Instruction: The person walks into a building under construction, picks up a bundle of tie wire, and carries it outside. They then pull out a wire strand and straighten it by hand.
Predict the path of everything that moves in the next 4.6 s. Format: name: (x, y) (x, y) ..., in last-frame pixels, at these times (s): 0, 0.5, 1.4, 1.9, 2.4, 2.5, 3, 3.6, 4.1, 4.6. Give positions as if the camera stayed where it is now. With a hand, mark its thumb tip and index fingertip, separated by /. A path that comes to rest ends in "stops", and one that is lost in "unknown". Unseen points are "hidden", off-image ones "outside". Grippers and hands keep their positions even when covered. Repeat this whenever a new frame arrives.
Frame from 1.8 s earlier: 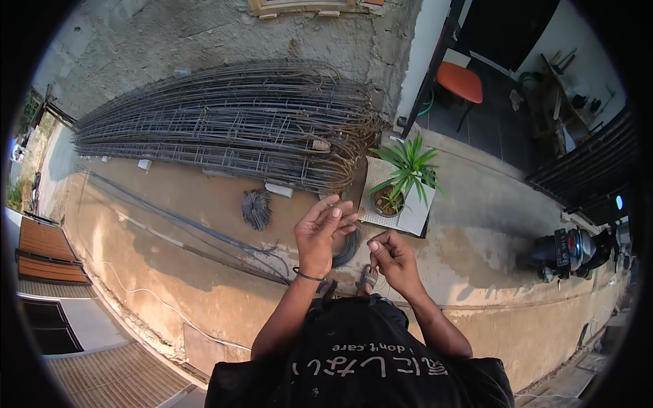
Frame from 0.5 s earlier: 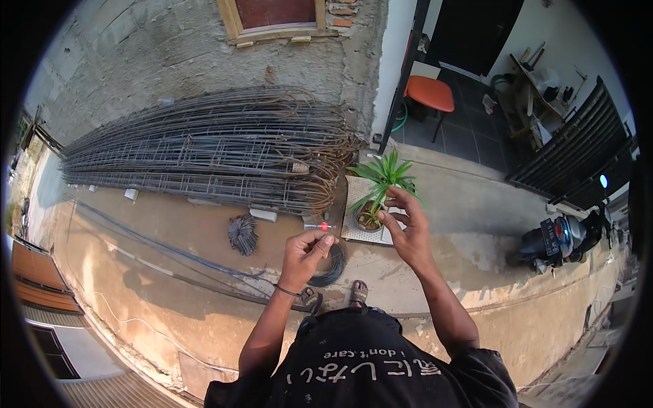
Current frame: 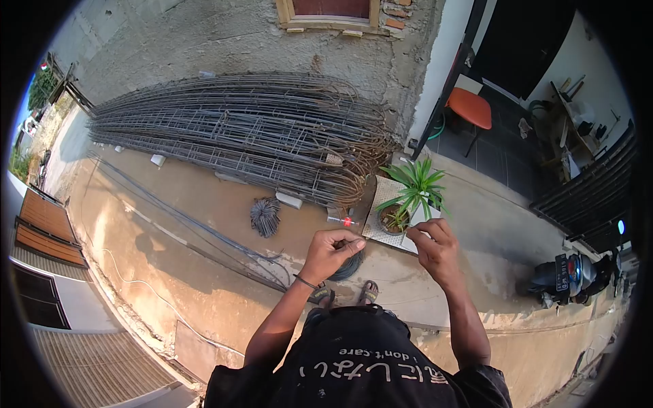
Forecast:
thin tie wire strand: (386, 236) (365, 246) (355, 233) (344, 249) (353, 246) (351, 245) (351, 263) (364, 233) (360, 234) (356, 230)
left hand: (360, 242)/(360, 241) (342, 257)/(343, 255) (338, 233)/(339, 229) (327, 239)/(326, 237) (318, 235)/(319, 239) (318, 236)/(319, 239) (320, 262)/(325, 261) (333, 253)/(336, 248) (349, 243)/(350, 236) (324, 234)/(325, 230)
right hand: (422, 241)/(412, 232) (390, 252)/(388, 246) (384, 253)/(377, 243) (369, 270)/(364, 265) (387, 250)/(385, 242) (387, 252)/(385, 243) (380, 259)/(380, 261) (399, 223)/(393, 224) (383, 247)/(367, 237) (400, 235)/(391, 228)

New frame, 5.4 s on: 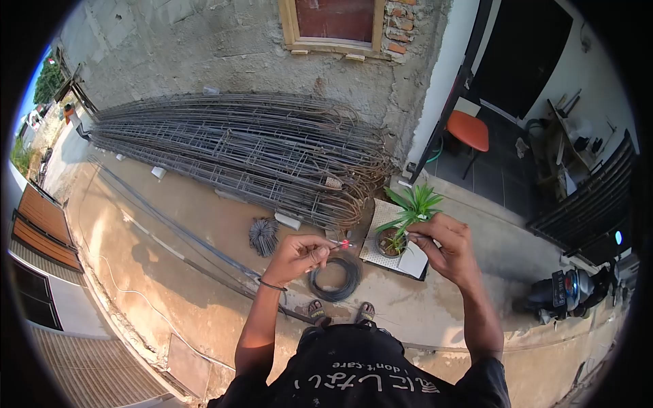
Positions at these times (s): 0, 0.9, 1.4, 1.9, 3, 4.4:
thin tie wire strand: (375, 239) (380, 264) (382, 254) (371, 250) (373, 255) (360, 263)
left hand: (329, 252)/(334, 251) (312, 280)/(315, 274) (310, 275)/(312, 270) (302, 262)/(303, 257) (341, 260)/(343, 259) (286, 272)/(286, 268)
right hand: (415, 242)/(414, 230) (441, 238)/(438, 231) (448, 226)/(446, 225) (434, 242)/(437, 245) (403, 260)/(402, 250) (433, 260)/(434, 257)

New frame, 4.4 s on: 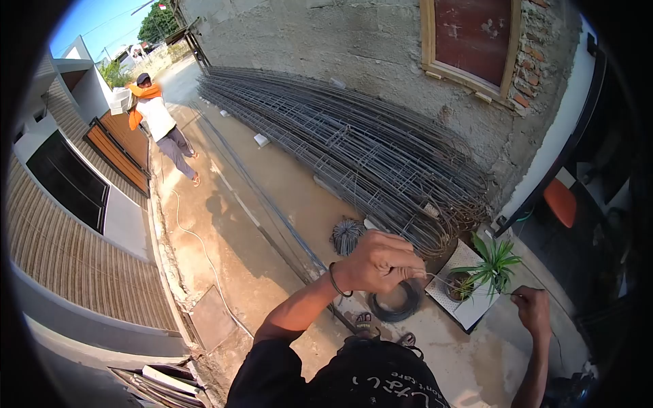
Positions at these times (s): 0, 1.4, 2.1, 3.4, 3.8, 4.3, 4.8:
thin tie wire strand: (464, 289) (495, 302) (504, 324) (473, 342) (507, 336) (544, 301) (507, 302)
left hand: (418, 273)/(420, 271) (481, 296)/(478, 291) (474, 333)/(473, 331) (448, 365)/(449, 359) (480, 371)/(493, 365) (515, 311)/(515, 313) (500, 302)/(496, 306)
right hand: (511, 308)/(512, 306) (509, 312)/(513, 304) (526, 323)/(526, 320) (488, 331)/(488, 308) (513, 305)/(511, 299) (555, 304)/(573, 283) (526, 341)/(549, 321)

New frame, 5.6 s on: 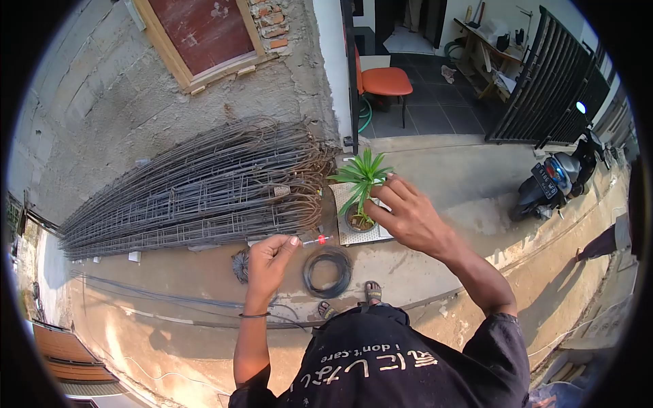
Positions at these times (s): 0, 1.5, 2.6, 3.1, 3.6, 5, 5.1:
thin tie wire strand: (335, 226) (335, 249) (343, 245) (325, 250) (332, 255) (309, 256) (304, 254)
left hand: (296, 241)/(299, 245) (307, 272)/(307, 266) (326, 277)/(327, 269) (299, 270)/(302, 271) (310, 275)/(311, 269) (287, 265)/(290, 261) (289, 263)/(293, 260)
right hand: (383, 218)/(372, 208) (366, 234)/(362, 229) (360, 226)/(362, 219) (352, 230)/(353, 239) (346, 240)/(349, 233) (324, 248)/(310, 223) (325, 260)/(308, 244)

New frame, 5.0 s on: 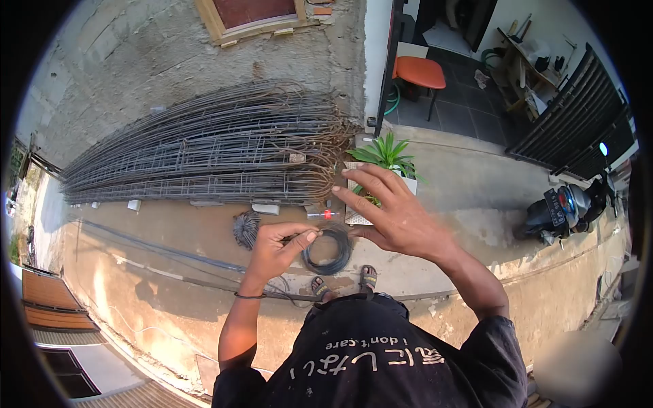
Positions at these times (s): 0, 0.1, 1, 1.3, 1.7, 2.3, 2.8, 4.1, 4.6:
thin tie wire strand: (337, 230) (332, 226) (320, 198) (294, 225) (270, 262) (273, 263) (298, 267) (395, 237) (391, 226)
left hand: (312, 235)/(314, 231) (314, 233)/(317, 230) (271, 188)/(276, 183) (201, 176)/(211, 170) (153, 226)/(153, 223) (164, 251)/(161, 251) (192, 250)/(195, 252) (295, 302)/(295, 303) (309, 317)/(308, 317)
right hand: (357, 223)/(349, 194) (353, 236)/(339, 216) (366, 210)/(358, 152) (353, 256)/(350, 229) (358, 275)/(352, 269) (372, 257)/(368, 259) (389, 270)/(386, 267) (408, 242)/(407, 241) (402, 235)/(400, 234)

